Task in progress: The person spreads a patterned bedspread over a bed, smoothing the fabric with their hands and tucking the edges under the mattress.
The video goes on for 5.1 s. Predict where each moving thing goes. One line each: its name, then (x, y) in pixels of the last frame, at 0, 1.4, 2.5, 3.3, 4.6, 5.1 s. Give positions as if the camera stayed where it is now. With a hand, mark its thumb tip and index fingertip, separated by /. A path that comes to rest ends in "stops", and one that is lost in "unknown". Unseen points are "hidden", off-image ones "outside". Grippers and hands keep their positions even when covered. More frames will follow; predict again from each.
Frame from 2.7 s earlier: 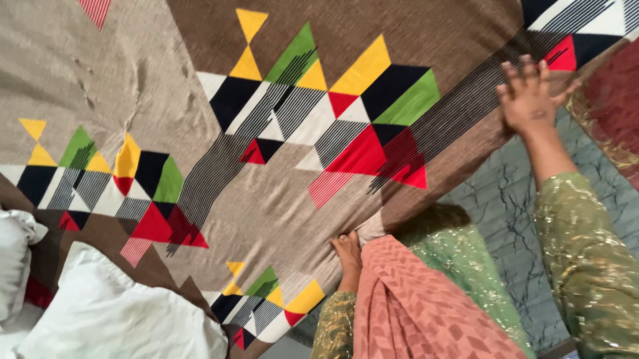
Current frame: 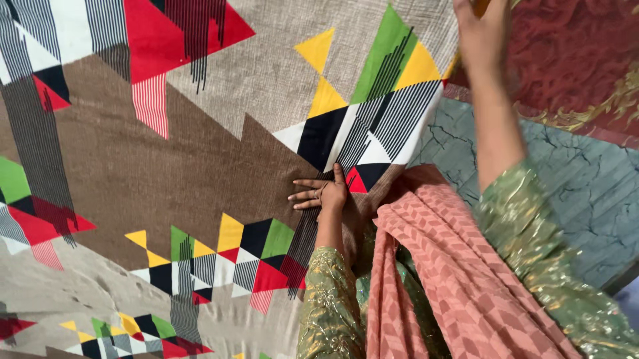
geometric patterned bedspread: (210, 170) (118, 77) (125, 80) (150, 115) (205, 143) (238, 151)
left hand: (337, 163)/(294, 184) (326, 125)/(315, 90) (357, 152)/(356, 134) (368, 169)/(351, 161) (298, 107)/(257, 110) (378, 102)/(304, 111)
right hand: outside (340, 129)/(319, 122) (384, 54)/(412, 37) (376, 71)/(375, 65) (325, 96)/(296, 72) (426, 52)/(412, 31)

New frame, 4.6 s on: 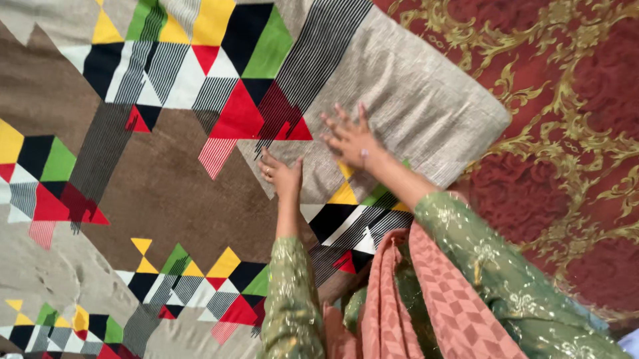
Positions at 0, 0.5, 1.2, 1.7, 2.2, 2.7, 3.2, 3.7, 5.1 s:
geometric patterned bedspread: (210, 160) (236, 177) (258, 185) (266, 200) (246, 193) (261, 207) (270, 206) (278, 206) (264, 203)
left hand: (300, 155)/(264, 146) (369, 176)/(305, 161) (394, 179)/(329, 164) (372, 179)/(312, 166) (394, 175)/(378, 165) (422, 167)/(407, 157) (429, 172)/(404, 161) (430, 138)/(406, 135) (441, 137)/(388, 157)
right hand: (329, 157)/(312, 131) (418, 154)/(412, 135) (465, 195)/(455, 171) (361, 90)/(349, 61) (409, 146)/(394, 136) (450, 158)/(437, 129) (455, 143)/(430, 120) (405, 83)/(380, 62) (440, 132)/(413, 135)

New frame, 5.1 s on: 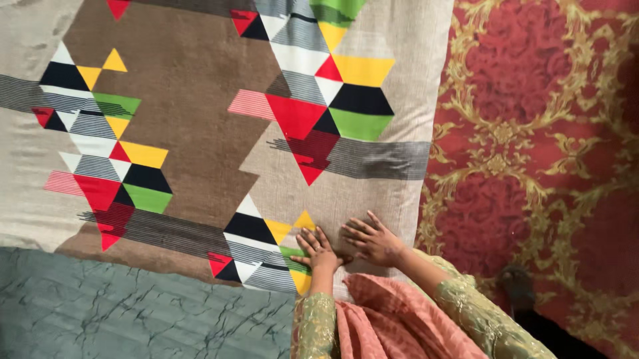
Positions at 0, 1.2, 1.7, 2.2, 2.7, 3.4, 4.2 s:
geometric patterned bedspread: (215, 140) (272, 166) (287, 174) (313, 178) (310, 192) (293, 190) (285, 169)
left hand: (352, 255)/(315, 224) (396, 303)/(357, 270) (385, 254)/(361, 250) (392, 155)/(325, 172) (409, 178)/(342, 197) (381, 210)/(317, 222) (368, 249)/(308, 258)
right hand: (357, 254)/(344, 236) (352, 214)/(333, 205) (414, 73)/(411, 52) outside (352, 101)/(330, 88) (410, 151)/(393, 143) (459, 25)/(455, 15)

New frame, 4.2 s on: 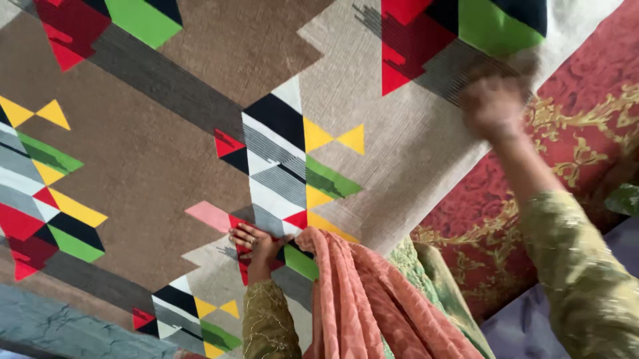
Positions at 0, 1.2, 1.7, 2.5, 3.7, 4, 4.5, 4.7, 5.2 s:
geometric patterned bedspread: (240, 150) (247, 133) (235, 127) (221, 108) (220, 84) (218, 85) (216, 94) (209, 98) (194, 93)
left hand: (293, 238)/(237, 226) (416, 104)/(353, 80) (391, 136)/(321, 122) (358, 159)/(313, 143) (355, 147)/(314, 136) (364, 139)/(327, 133) (377, 117)/(309, 100) (361, 130)/(326, 101) (357, 122)/(344, 101)

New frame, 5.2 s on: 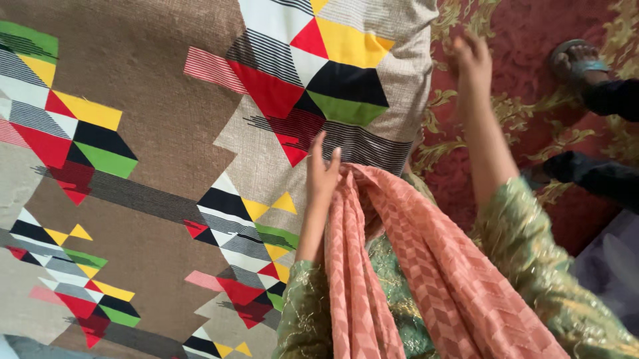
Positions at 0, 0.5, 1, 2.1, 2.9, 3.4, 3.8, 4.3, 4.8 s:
geometric patterned bedspread: (190, 165) (197, 155) (204, 150) (209, 128) (205, 106) (206, 102) (213, 103) (213, 101) (228, 114)
left hand: (337, 149)/(322, 132) (377, 122)/(365, 100) (382, 111)/(374, 73) (408, 108)/(387, 81) (419, 96)/(399, 57) (417, 110)/(412, 69) (421, 119)/(416, 81) (430, 143)/(417, 89) (419, 144)/(416, 113)
right hand: (450, 45)/(455, 34) (399, 98)/(404, 92) (405, 35)/(422, 15) (406, 30)/(404, 24) outside outside outside outside (454, 16)/(447, 15)

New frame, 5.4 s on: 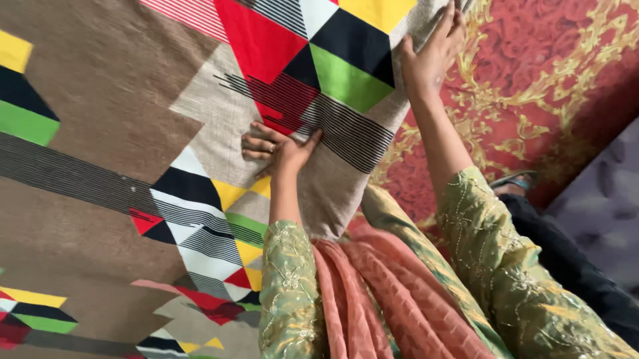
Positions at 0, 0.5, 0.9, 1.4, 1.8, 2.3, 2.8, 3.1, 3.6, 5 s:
geometric patterned bedspread: (200, 165) (184, 244) (150, 318) (148, 298) (146, 291) (165, 257) (168, 279) (181, 269) (185, 256) (169, 242)
left hand: (323, 132)/(252, 122) (285, 231)/(227, 224) (233, 300)/(187, 295) (229, 308)/(186, 302) (229, 302)/(185, 299) (233, 296)/(197, 293) (257, 255)/(235, 241) (321, 200)/(316, 176) (337, 201)/(323, 172) (268, 197)/(226, 184)
right hand: (409, 42)/(451, 8) (341, 151)/(387, 147) (267, 264)/(273, 255) (280, 254)/(291, 244) (285, 240)/(288, 227) (302, 238)/(298, 228) (290, 250)/(290, 237) (313, 245)/(310, 233) (357, 109)/(372, 72) (397, 74)/(395, 64)

